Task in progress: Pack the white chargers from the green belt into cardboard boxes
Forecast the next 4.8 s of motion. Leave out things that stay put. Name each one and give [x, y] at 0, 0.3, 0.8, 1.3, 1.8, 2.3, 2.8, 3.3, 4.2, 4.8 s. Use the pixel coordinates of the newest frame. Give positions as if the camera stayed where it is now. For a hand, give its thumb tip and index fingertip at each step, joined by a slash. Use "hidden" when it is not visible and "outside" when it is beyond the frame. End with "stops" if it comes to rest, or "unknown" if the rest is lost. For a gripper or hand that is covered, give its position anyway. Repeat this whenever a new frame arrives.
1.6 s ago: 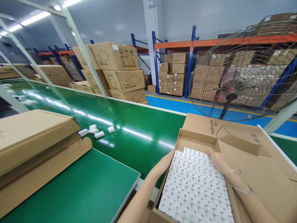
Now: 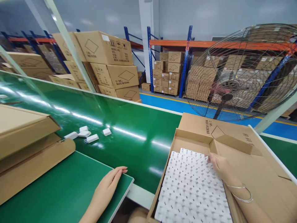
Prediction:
left hand: [122, 171]/[127, 169] [122, 171]/[127, 169] [121, 172]/[127, 173] [121, 177]/[127, 177] [123, 177]/[127, 178] [123, 176]/[127, 178] [125, 174]/[129, 173] [127, 177]/[129, 175] stops
right hand: [211, 155]/[204, 158] [210, 155]/[205, 158] [185, 144]/[184, 146] [181, 149]/[184, 150] [180, 149]/[183, 149] [180, 143]/[184, 149] [189, 142]/[188, 151] unknown

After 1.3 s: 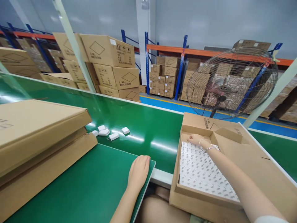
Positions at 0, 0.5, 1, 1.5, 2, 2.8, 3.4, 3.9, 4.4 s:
white charger: [126, 131] [126, 131] [126, 131] [126, 131] [126, 131] [126, 131] [126, 131] [126, 131] [150, 132]
white charger: [104, 133] [104, 133] [104, 133] [104, 133] [104, 133] [104, 133] [104, 133] [104, 133] [135, 133]
left hand: [148, 158]/[151, 160] [150, 158]/[151, 161] [150, 158]/[151, 161] [151, 157]/[152, 158] [152, 159]/[151, 159] [151, 161]/[151, 160] [151, 160]/[151, 160] [141, 143]/[142, 142] [131, 140]/[131, 137]
right hand: [189, 140]/[190, 141] [188, 140]/[190, 140] [188, 135]/[190, 140] [195, 133]/[194, 142] unknown

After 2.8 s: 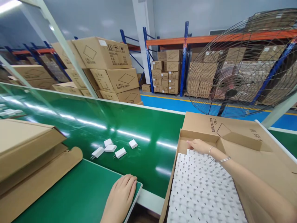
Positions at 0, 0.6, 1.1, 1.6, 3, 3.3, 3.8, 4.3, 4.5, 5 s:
white charger: [133, 144] [133, 144] [133, 144] [138, 142] [147, 155] [164, 150] [186, 147] [191, 145] [191, 146] [178, 140]
white charger: [121, 153] [121, 153] [121, 153] hidden [153, 161] [173, 158] [192, 158] [196, 156] [195, 157] hidden
white charger: [110, 148] [110, 148] [110, 148] [121, 147] [145, 160] stops
white charger: [98, 152] [98, 152] [98, 152] [98, 152] hidden [121, 150] [152, 162] stops
white charger: [108, 142] [108, 142] [108, 142] [108, 142] [108, 142] [108, 142] [108, 142] [134, 150] [137, 158] [154, 175]
left hand: [135, 183]/[137, 180] [135, 183]/[137, 180] [127, 159]/[129, 156] [119, 152]/[120, 148] [115, 159]/[119, 153] [125, 154]/[124, 152] [140, 148]/[139, 152] [135, 151]/[132, 150] [139, 158]/[135, 150] [153, 180]/[157, 160]
right hand: [187, 141]/[190, 151] [210, 144]/[214, 153] [175, 136]/[174, 136] [140, 149]/[143, 146] [152, 162]/[150, 156] [181, 151]/[175, 150] [196, 148]/[186, 151] [199, 148]/[186, 154] [200, 149]/[187, 152] [180, 145]/[179, 141]

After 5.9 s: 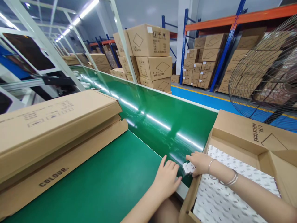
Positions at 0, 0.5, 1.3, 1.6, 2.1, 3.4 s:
white charger: [191, 167] [198, 171] [218, 182] [232, 205] [237, 204] hidden
white charger: [187, 168] [189, 169] [218, 170] [231, 189] [236, 187] hidden
white charger: [185, 169] [187, 172] [214, 159] [222, 175] [229, 178] hidden
left hand: [178, 172]/[179, 164] [185, 182]/[185, 179] [177, 176]/[187, 168] [180, 177]/[188, 169] [181, 177]/[188, 170] [181, 179]/[186, 181]
right hand: [194, 178]/[187, 161] [194, 176]/[183, 168] [219, 153]/[208, 154] [226, 168]/[212, 174] [225, 163]/[216, 175] [246, 159]/[244, 159]

